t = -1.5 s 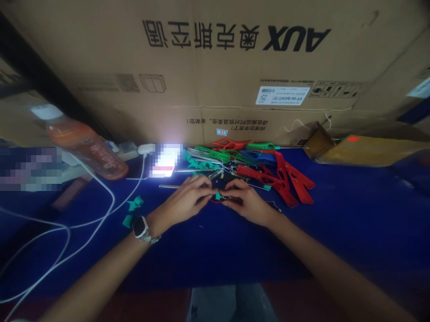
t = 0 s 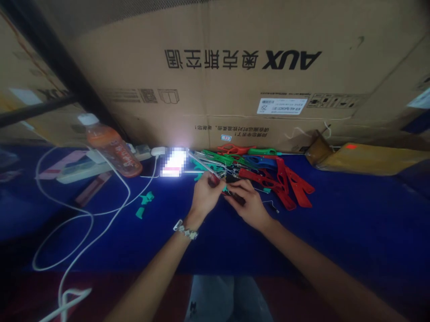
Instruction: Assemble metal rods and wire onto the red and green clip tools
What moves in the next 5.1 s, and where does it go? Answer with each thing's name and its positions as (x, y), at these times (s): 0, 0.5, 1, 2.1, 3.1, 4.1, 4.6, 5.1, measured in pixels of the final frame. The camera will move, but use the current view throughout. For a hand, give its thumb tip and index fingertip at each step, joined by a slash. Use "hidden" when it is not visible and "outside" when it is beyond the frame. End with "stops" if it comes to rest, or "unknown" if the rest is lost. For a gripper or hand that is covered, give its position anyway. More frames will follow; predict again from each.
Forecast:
red clip tool with green piece and metal rod: (224, 189) (228, 182) (223, 181) (221, 183) (224, 183) (224, 182) (224, 180) (228, 180)
left hand: (225, 179)/(216, 185) (230, 178)/(227, 167) (225, 177)/(221, 169) (223, 176)/(221, 168) (227, 180)/(222, 180) (228, 182)/(221, 187) (229, 180)/(220, 185) (237, 191)/(224, 186)
right hand: (226, 197)/(222, 191) (228, 189)/(222, 180) (222, 185)/(222, 179) (220, 187)/(225, 179) (224, 180)/(223, 178) (226, 181)/(223, 179) (227, 180)/(226, 177) (227, 173)/(226, 178)

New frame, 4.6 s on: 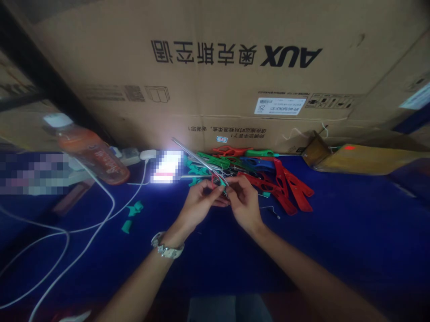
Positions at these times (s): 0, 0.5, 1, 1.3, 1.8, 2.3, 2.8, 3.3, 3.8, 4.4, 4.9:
left hand: (229, 187)/(218, 192) (237, 198)/(222, 192) (234, 189)/(230, 190) (227, 186)/(227, 192) (227, 189)/(227, 192) (226, 191)/(226, 194) (226, 189)/(225, 187) (224, 186)/(227, 187) (228, 191)/(231, 184) (226, 192)/(230, 184) (223, 186)/(226, 182)
right hand: (225, 186)/(224, 183) (226, 179)/(224, 183) (231, 175)/(240, 166) (230, 178)/(230, 175) (230, 178)/(230, 180) (229, 181)/(232, 183) (229, 180)/(228, 182) (226, 177)/(227, 180) (231, 176)/(231, 181) (230, 179)/(229, 181) (234, 180)/(231, 171)

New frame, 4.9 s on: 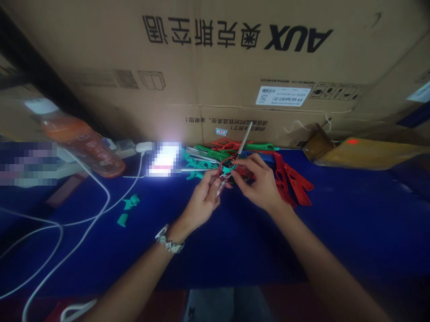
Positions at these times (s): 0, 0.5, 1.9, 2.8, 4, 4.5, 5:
red clip tool with green piece and metal rod: (225, 173) (225, 172) (221, 173) (219, 175) (215, 174) stops
right hand: (233, 173)/(230, 164) (232, 173)/(227, 172) (229, 175)/(224, 175) (224, 177)/(220, 172) (218, 180)/(210, 175) (216, 175)/(207, 166) (216, 174)/(216, 165)

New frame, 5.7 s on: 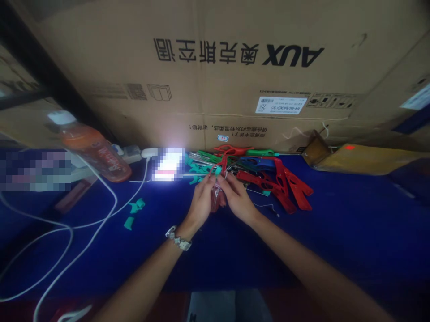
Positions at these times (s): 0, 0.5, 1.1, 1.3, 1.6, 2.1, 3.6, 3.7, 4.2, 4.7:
left hand: (216, 174)/(224, 179) (216, 177)/(222, 190) (218, 172)/(212, 184) (219, 172)/(215, 183) (222, 175)/(217, 181) (221, 174)/(218, 181) (222, 182)/(217, 183) (222, 181)/(218, 182) stops

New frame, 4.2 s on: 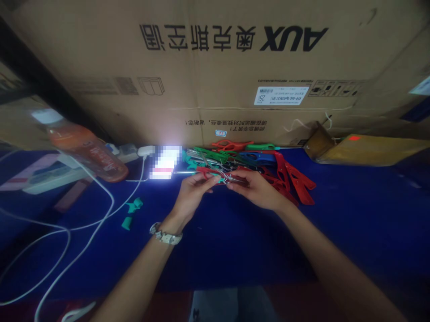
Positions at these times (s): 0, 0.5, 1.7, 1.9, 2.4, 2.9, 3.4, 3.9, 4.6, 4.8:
left hand: (220, 178)/(219, 177) (219, 175)/(219, 180) (220, 176)/(219, 181) (222, 178)/(220, 181) (222, 179)/(220, 182) (221, 180)/(219, 181) (221, 181)/(222, 182) (229, 185)/(227, 183) (219, 172)/(219, 179) (221, 174)/(221, 181)
right hand: (226, 186)/(224, 185) (226, 185)/(224, 173) (226, 186)/(228, 180) (227, 186)/(234, 174) (227, 187)/(234, 175) (227, 187)/(235, 175) (228, 187)/(235, 176) (223, 181)/(227, 189) (219, 183)/(220, 192) (220, 185)/(223, 191)

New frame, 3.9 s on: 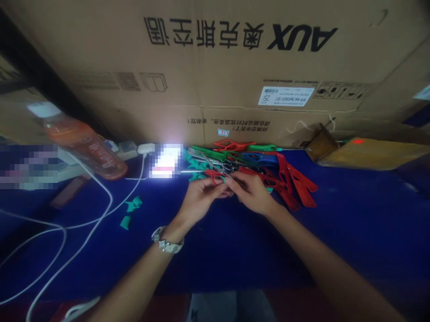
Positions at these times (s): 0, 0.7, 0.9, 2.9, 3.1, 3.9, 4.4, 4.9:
left hand: (231, 185)/(229, 183) (221, 172)/(221, 179) (224, 175)/(223, 181) (224, 179)/(227, 173) (223, 178)/(225, 173) (229, 184)/(222, 181) (231, 183)/(222, 184) (221, 175)/(217, 181)

